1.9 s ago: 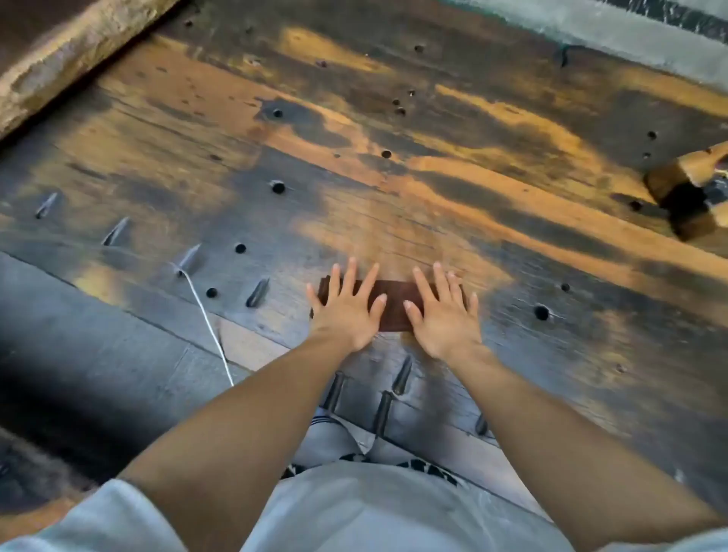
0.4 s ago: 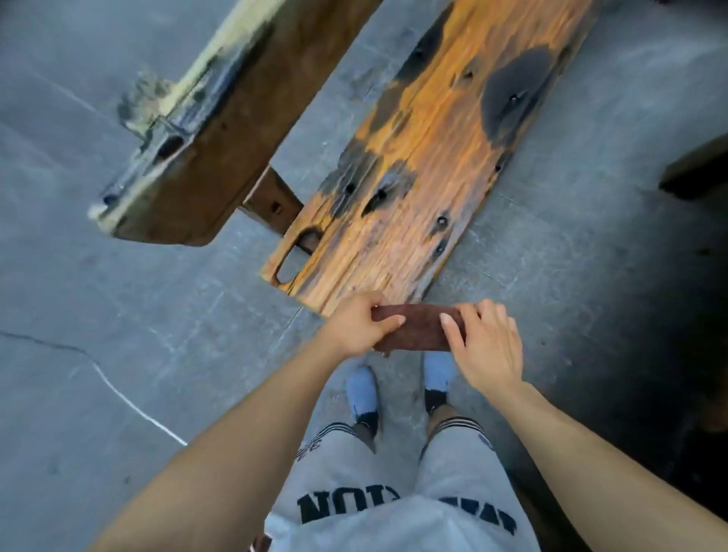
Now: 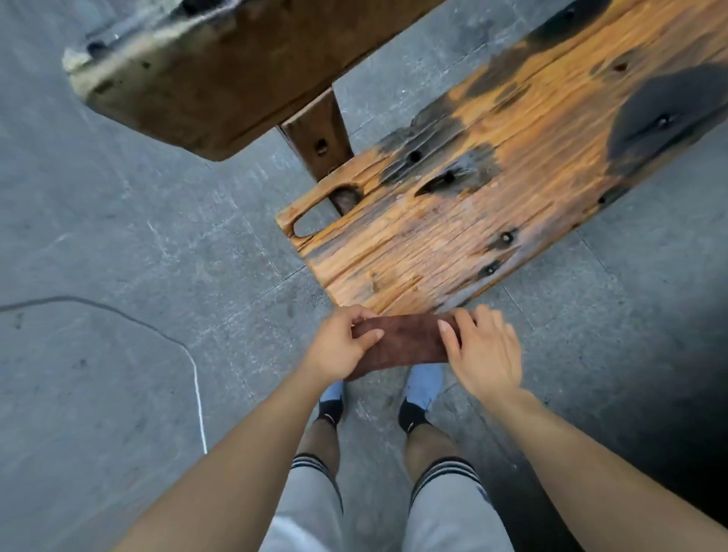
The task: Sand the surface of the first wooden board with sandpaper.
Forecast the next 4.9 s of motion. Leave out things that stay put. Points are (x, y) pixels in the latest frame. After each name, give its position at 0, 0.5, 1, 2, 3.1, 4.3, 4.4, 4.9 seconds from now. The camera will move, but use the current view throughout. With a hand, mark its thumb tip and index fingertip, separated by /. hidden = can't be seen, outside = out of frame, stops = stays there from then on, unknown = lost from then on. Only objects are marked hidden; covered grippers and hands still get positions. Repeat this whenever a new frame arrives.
folded dark brown sanding cloth: (404, 340) (370, 311) (360, 308) (422, 265) (499, 211) (319, 257) (319, 251) (313, 244)
left hand: (380, 331)/(380, 324) (348, 288)/(355, 280) (360, 315)/(374, 296) (422, 271)/(435, 248) (500, 215)/(512, 192) (308, 258)/(299, 229) (307, 249)/(297, 222) (279, 235)/(280, 226)
right hand: (448, 326)/(462, 325) (398, 314)/(406, 315) (379, 329)/(395, 315) (424, 285)/(446, 271) (504, 227)/(524, 210) (313, 259)/(325, 240) (312, 252)/(323, 232) (312, 243)/(322, 221)

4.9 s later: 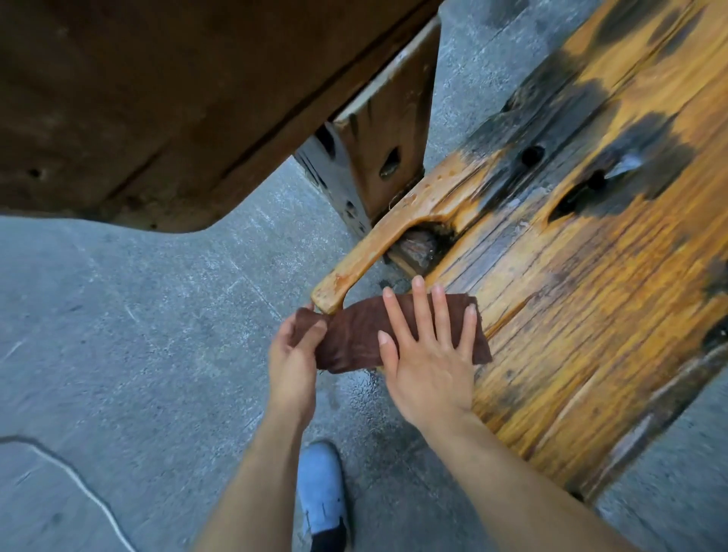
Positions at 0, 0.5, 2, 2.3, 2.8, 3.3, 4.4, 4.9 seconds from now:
folded dark brown sanding cloth: (384, 332) (388, 308) (556, 159) (595, 127) (616, 127) (677, 245) outside outside
left hand: (324, 324)/(322, 308) (310, 259)/(287, 238) (543, 160)/(533, 116) (585, 129)/(571, 89) (602, 138)/(591, 92) (684, 260)/(683, 211) outside outside
right hand: (387, 333)/(394, 291) (387, 316)/(400, 274) (563, 169)/(589, 127) (607, 133)/(634, 93) (629, 133)/(658, 93) (708, 274)/outside outside outside

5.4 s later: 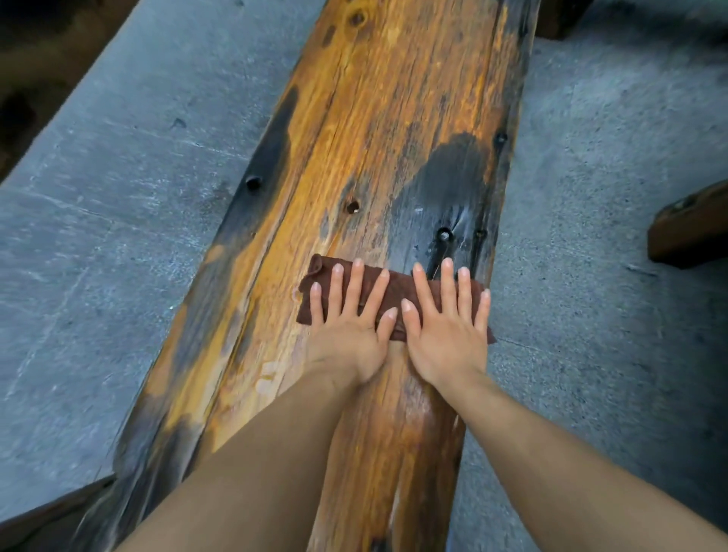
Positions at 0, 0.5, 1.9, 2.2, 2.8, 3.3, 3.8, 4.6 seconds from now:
folded dark brown sanding cloth: (395, 300) (285, 419) (287, 257) (297, 221) (309, 239) (403, 312) (406, 326) (437, 182)
left hand: (388, 307)/(381, 267) (277, 430)/(272, 379) (282, 261)/(277, 228) (291, 223)/(286, 192) (306, 245)/(296, 213) (401, 326)/(387, 285) (415, 336)/(399, 297) (447, 186)/(437, 154)
right hand: (411, 301)/(423, 263) (301, 421)/(319, 372) (293, 256)/(308, 222) (303, 219)/(316, 189) (319, 234)/(325, 199) (424, 312)/(429, 274) (426, 318)/(433, 279) (458, 179)/(470, 148)

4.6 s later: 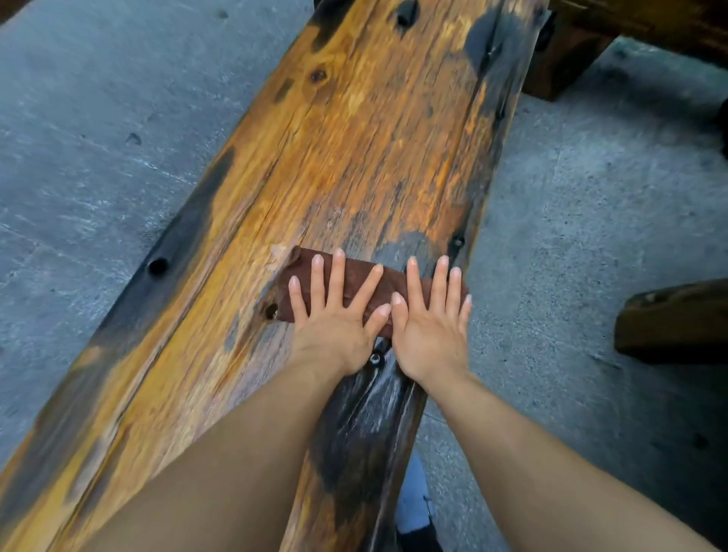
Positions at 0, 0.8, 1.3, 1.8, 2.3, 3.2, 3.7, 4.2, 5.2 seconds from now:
folded dark brown sanding cloth: (373, 295) (414, 190) (397, 226) (304, 335) (231, 411) (250, 236) (285, 159) (296, 128) (351, 219)
left hand: (383, 304)/(376, 263) (424, 197)/(414, 163) (395, 233)/(387, 198) (299, 341)/(282, 301) (229, 429)/(203, 383) (248, 241)/(234, 202) (285, 164)/(273, 129) (295, 129)/(283, 97) (352, 234)/(335, 196)
right hand: (397, 294)/(416, 258) (435, 190)/(444, 163) (412, 229)/(430, 198) (318, 331)/(337, 289) (247, 404)/(268, 352) (264, 231)/(279, 195) (296, 152)/(306, 124) (307, 124)/(315, 96) (373, 214)/(382, 182)

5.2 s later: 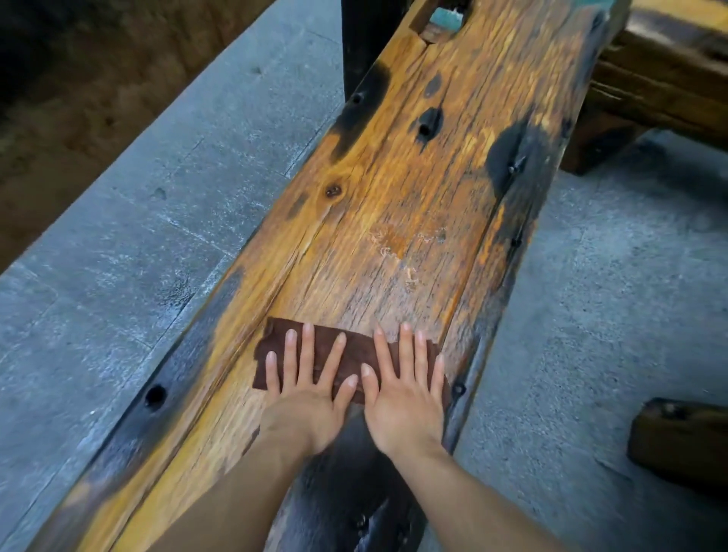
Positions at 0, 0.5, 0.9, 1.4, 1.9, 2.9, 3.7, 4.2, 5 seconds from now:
folded dark brown sanding cloth: (350, 362) (368, 439) (368, 432) (409, 337) (455, 242) (466, 207) (361, 308) (353, 293) (385, 160)
left hand: (350, 374)/(337, 333) (369, 453)/(359, 408) (364, 443)/(359, 397) (410, 351)/(406, 312) (456, 250)/(451, 218) (467, 218)/(458, 186) (361, 322)/(347, 285) (358, 306)/(334, 274) (387, 175)/(373, 140)
right hand: (372, 364)/(385, 324) (388, 445)/(410, 404) (391, 447)/(414, 400) (429, 345)/(452, 312) (472, 244)/(486, 219) (482, 208)/(495, 182) (376, 305)/(391, 268) (365, 284)/(370, 252) (396, 156)/(399, 131)

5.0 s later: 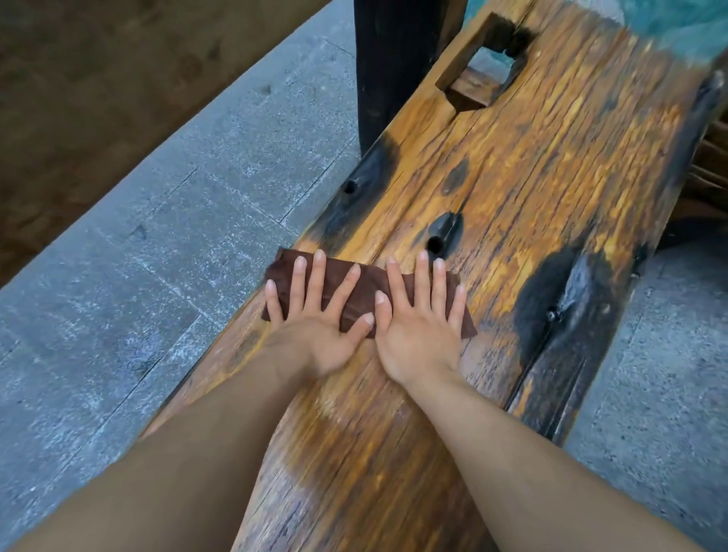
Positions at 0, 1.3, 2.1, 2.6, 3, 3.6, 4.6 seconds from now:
folded dark brown sanding cloth: (369, 296) (456, 283) (475, 421) (499, 353) (567, 244) (603, 166) (482, 247)
left hand: (370, 315)/(355, 268) (452, 302)/(444, 256) (475, 442)/(470, 390) (497, 379)/(480, 336) (570, 263)/(565, 217) (604, 182)/(601, 140) (473, 259)/(462, 222)
right hand: (384, 293)/(395, 254) (477, 283)/(491, 244) (496, 429)/(534, 388) (526, 357)/(536, 330) (584, 255)/(612, 222) (621, 165)/(636, 138) (494, 250)/(515, 214)

